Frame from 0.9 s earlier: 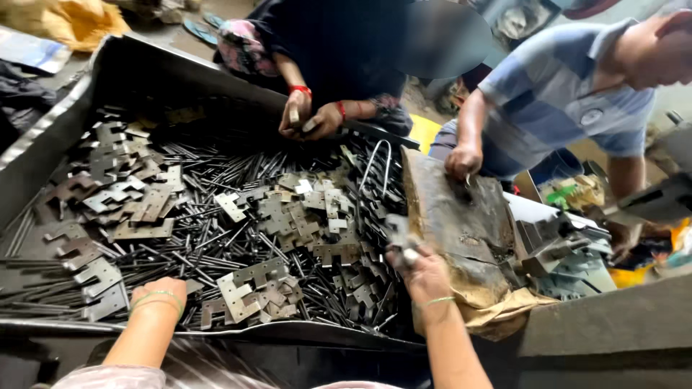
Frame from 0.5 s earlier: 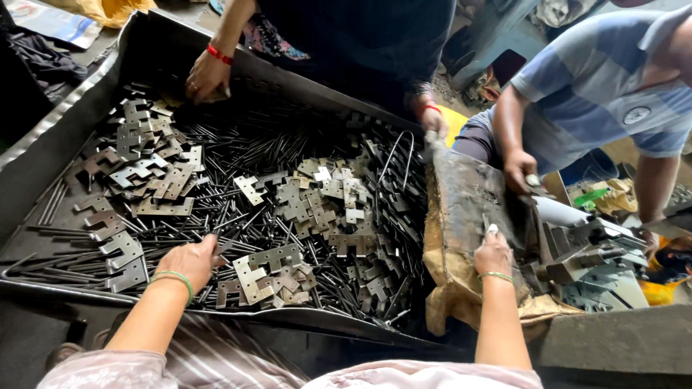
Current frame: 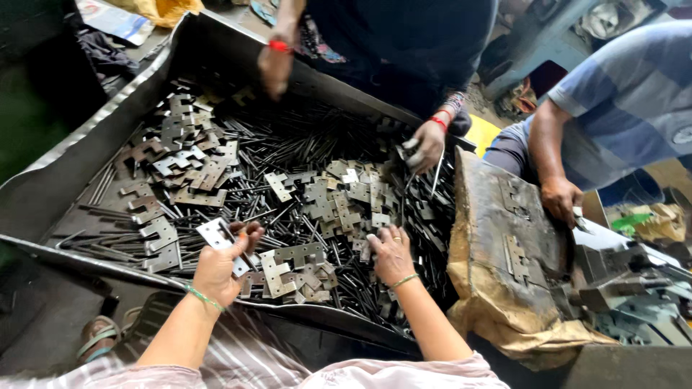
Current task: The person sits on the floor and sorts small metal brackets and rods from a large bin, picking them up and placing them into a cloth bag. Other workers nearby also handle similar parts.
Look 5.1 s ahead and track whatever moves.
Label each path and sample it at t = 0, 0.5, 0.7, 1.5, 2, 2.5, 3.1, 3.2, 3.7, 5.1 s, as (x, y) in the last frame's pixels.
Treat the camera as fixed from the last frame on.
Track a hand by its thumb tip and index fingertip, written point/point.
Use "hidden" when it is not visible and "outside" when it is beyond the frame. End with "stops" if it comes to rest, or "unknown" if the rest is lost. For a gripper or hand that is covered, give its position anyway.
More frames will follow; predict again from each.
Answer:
shiny notched hinge plate: (221, 239) (303, 273) (301, 271) (506, 267) hidden hidden hidden hidden hidden hidden
dark notched hinge plate: hidden (323, 275) (315, 276) (519, 274) hidden hidden hidden hidden hidden hidden
shiny notched hinge plate: hidden hidden hidden (289, 254) (301, 258) (250, 252) (233, 260) (239, 262) (264, 276) (518, 266)
grey notched hinge plate: hidden hidden hidden hidden hidden hidden (312, 269) (312, 264) (357, 254) (537, 272)
left hand: (242, 233)/(244, 227) (288, 258)/(313, 253) (306, 268)/(316, 259) (257, 297)/(268, 273) (291, 281)/(289, 268) (225, 251)/(226, 239) (248, 261)/(249, 254) (215, 251)/(215, 251) (228, 247)/(268, 246) (305, 269)/(304, 259)
right hand: (380, 254)/(371, 237) (330, 281)/(326, 264) (327, 292)/(317, 265) (524, 267)/(526, 258) (385, 302)/(384, 279) (461, 255)/(466, 242) (332, 240)/(331, 229) (332, 243)/(328, 234) (352, 271)/(349, 255) (377, 243)/(374, 222)

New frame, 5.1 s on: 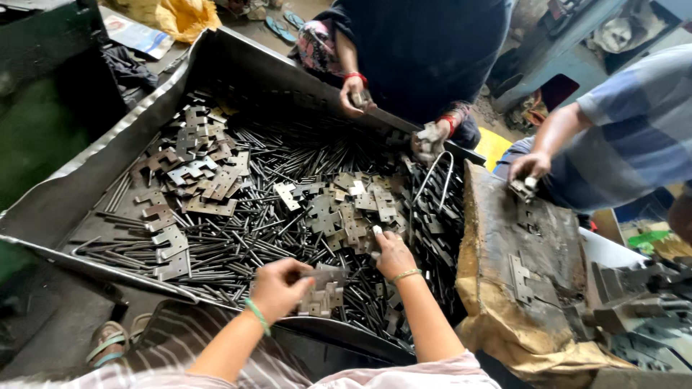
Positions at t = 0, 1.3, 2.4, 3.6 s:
steel hinge plate with holes: (322, 278) (326, 287) (515, 274) hidden
dark notched hinge plate: hidden (342, 275) (536, 282) hidden
grey notched hinge plate: hidden hidden (380, 252) (413, 276)
left hand: (306, 278)/(306, 268) (313, 256)/(331, 261) (249, 238)/(251, 225) (282, 263)/(282, 258)
right hand: (379, 253)/(377, 232) (351, 293)/(348, 270) (375, 261)/(388, 254) (420, 266)/(412, 263)

